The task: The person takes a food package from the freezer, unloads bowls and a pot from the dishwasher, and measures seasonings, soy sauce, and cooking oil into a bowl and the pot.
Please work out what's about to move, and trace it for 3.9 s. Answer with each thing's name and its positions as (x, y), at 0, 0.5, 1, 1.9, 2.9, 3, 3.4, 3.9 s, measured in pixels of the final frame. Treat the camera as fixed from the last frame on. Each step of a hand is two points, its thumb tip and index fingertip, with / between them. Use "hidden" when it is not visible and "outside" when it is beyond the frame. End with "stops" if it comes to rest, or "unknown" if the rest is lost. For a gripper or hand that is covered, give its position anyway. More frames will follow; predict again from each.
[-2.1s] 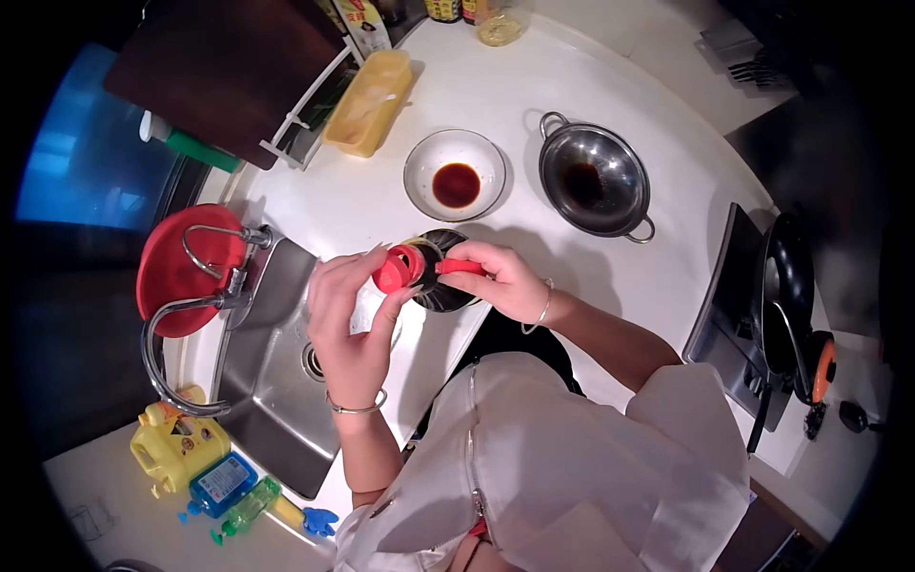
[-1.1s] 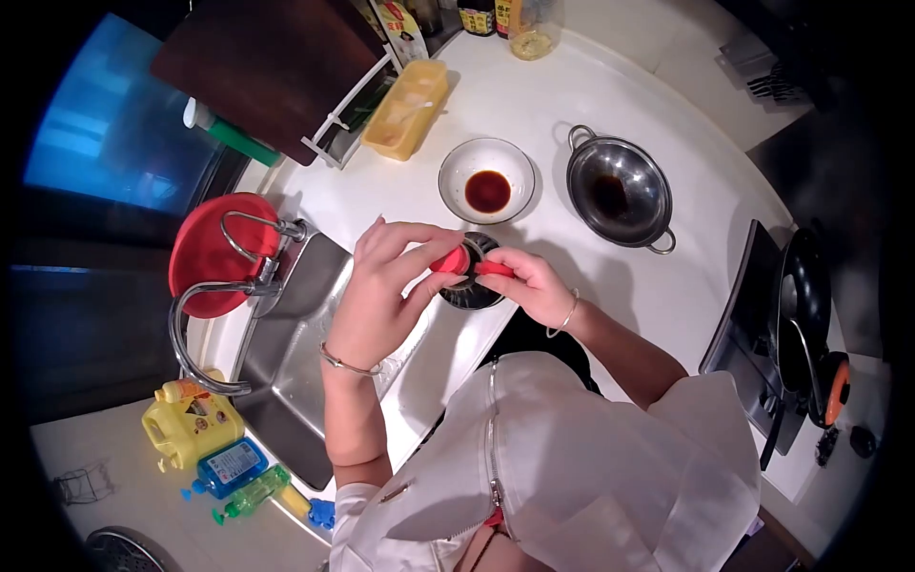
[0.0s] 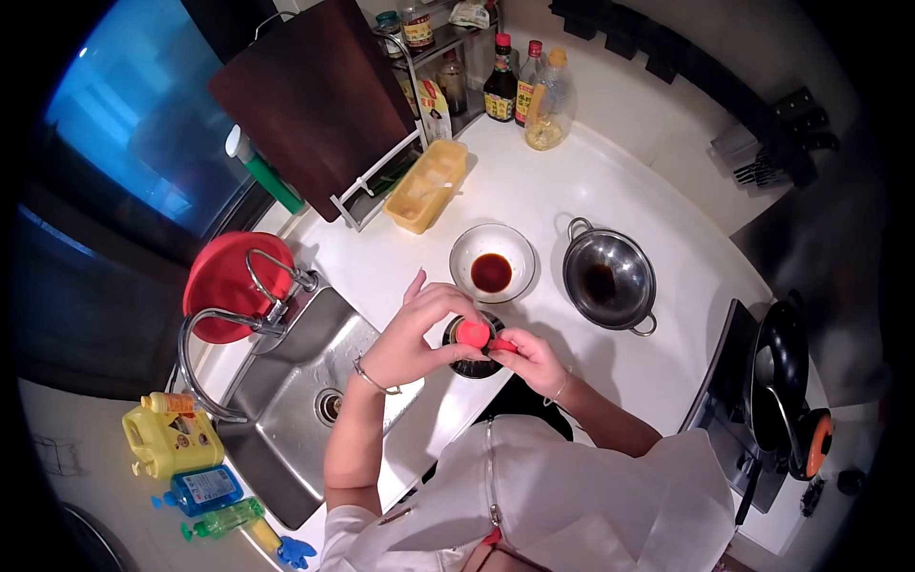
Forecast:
red bottle cap: (472, 333) (470, 333) (473, 333) (464, 337) (448, 342) (448, 340) (458, 342) (477, 339)
left hand: (475, 357)/(474, 315) (480, 355)/(486, 325) (478, 354)/(484, 329) (476, 368)/(458, 297) (479, 364)/(457, 323) stops
right hand: (496, 357)/(490, 344) (497, 355)/(490, 344) (498, 354)/(491, 342) (484, 353)/(477, 316) (460, 348)/(467, 333) (454, 340)/(469, 326) (459, 348)/(483, 325) (532, 327)/(543, 325)

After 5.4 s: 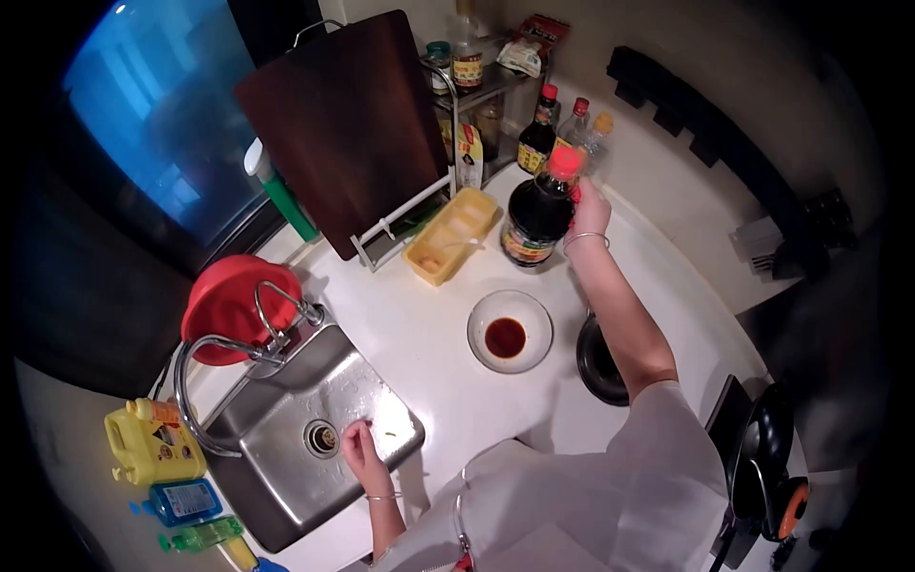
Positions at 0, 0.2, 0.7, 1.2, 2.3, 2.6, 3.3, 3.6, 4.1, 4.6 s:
large soy sauce bottle with red handle: (539, 214) (535, 197) (512, 163) stops
red bottle cap: (566, 160) (540, 147) (520, 113) (520, 113) (520, 113) (520, 113) (520, 113) hidden hidden hidden
clear cooking oil bottle: (595, 150) (595, 150) (595, 150) (583, 177) (551, 396) (543, 398) (575, 391) (586, 394) stops
yellow bottle cap: (603, 123) (603, 123) (603, 123) (610, 119) (461, 451) (468, 427) (412, 419) (399, 416) (385, 426) (390, 429)
left hand: (364, 431)/(362, 426) (378, 412)/(380, 409) (374, 407)/(379, 405) (378, 415)/(381, 412) (459, 440)/(476, 405) (467, 419)/(480, 381) (413, 362)/(418, 356) (403, 399)/(411, 400) (386, 410)/(396, 410) (392, 411)/(401, 412)
right hand: (581, 176)/(572, 179) (561, 157)/(553, 164) (538, 147)/(551, 152) (582, 161)/(587, 167) (587, 437)/(582, 425) (575, 435)/(574, 426) (576, 400)/(584, 397) (581, 383)/(588, 383) (571, 381)/(581, 379) (572, 381)/(584, 383)

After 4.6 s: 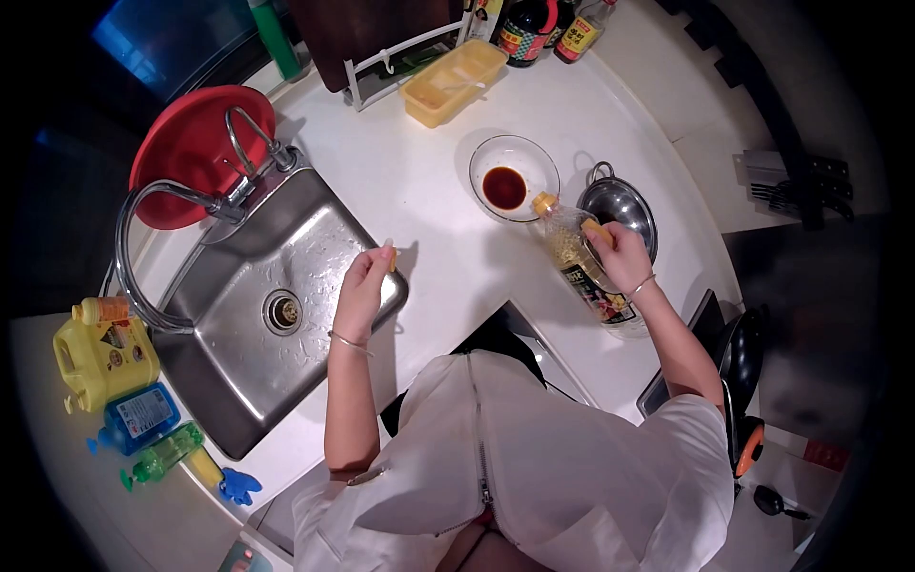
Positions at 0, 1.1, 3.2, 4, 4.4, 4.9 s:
clear cooking oil bottle: (588, 266) (593, 257) (594, 251) (600, 255) (644, 295) (647, 326)
yellow bottle cap: (392, 262) hidden hidden hidden (449, 261) (470, 263)
right hand: (592, 232)/(601, 240) (590, 225)/(604, 233) (585, 221)/(603, 228) (621, 232)/(621, 242) (674, 275)/(666, 289) (666, 298)/(667, 314)

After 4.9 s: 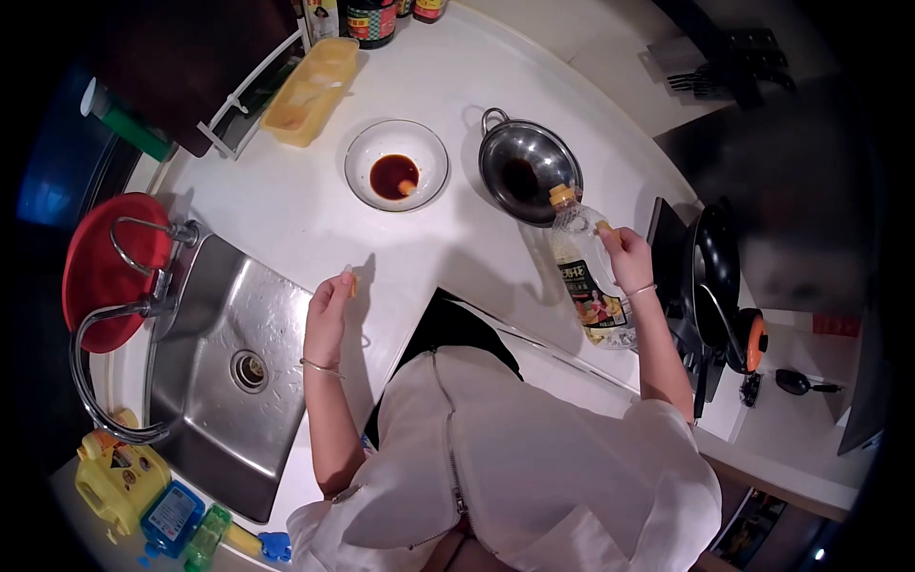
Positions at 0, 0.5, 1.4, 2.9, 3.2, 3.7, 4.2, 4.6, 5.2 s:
clear cooking oil bottle: (589, 269) (592, 274) (596, 269) (586, 219) (506, 213) (428, 240) (458, 232) (457, 237) (461, 225)
yellow bottle cap: (353, 286) (353, 286) (349, 281) hidden (359, 188) (280, 271) (328, 322) (338, 318) (417, 210)
left hand: (348, 276)/(355, 279) (346, 275)/(353, 280) (346, 272)/(354, 274) (362, 250)/(361, 242) (378, 210)/(355, 169) (358, 225)/(326, 181) (362, 246)/(342, 199) (361, 245)/(340, 203) (356, 242)/(339, 196)
right hand: (603, 231)/(610, 247) (599, 231)/(608, 241) (597, 225)/(610, 236) (624, 223)/(616, 227) (559, 229)/(551, 225) (474, 237)/(476, 226) (490, 232)/(494, 215) (490, 233)/(498, 218) (489, 225)/(494, 215)

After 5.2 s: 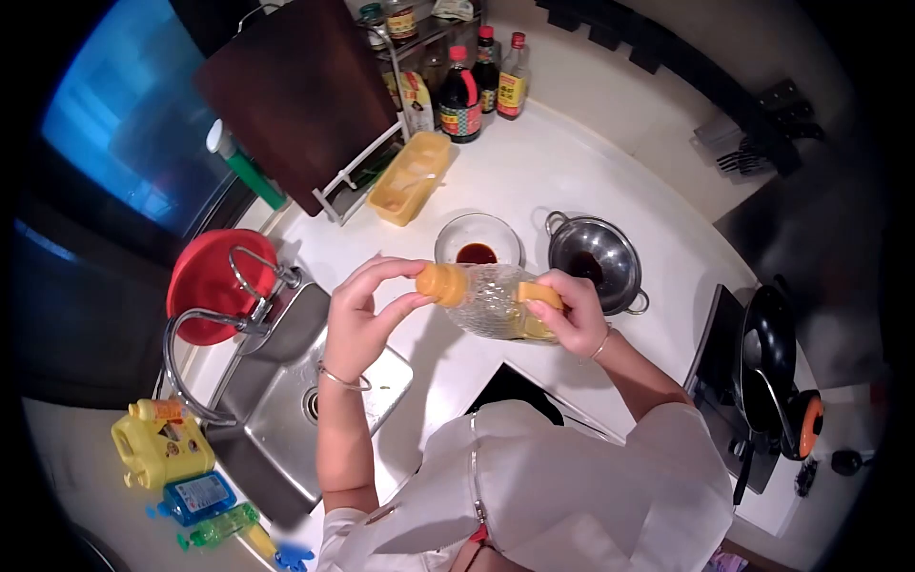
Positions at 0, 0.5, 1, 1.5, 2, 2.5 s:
clear cooking oil bottle: (497, 300) (501, 288) (549, 113) (533, 97) (531, 101) (482, 134)
yellow bottle cap: (432, 280) (451, 249) (556, 47) (538, 48) (536, 48) (491, 80)
left hand: (430, 305)/(422, 273) (425, 302)/(418, 265) (345, 351)/(335, 339) (343, 444)/(340, 442) (364, 444)/(360, 441) (347, 475)/(341, 469)
right hand: (531, 305)/(537, 298) (532, 295)/(536, 285) (570, 108)/(564, 113) (531, 94)/(539, 95) (525, 91)/(530, 94) (444, 225)/(437, 218)

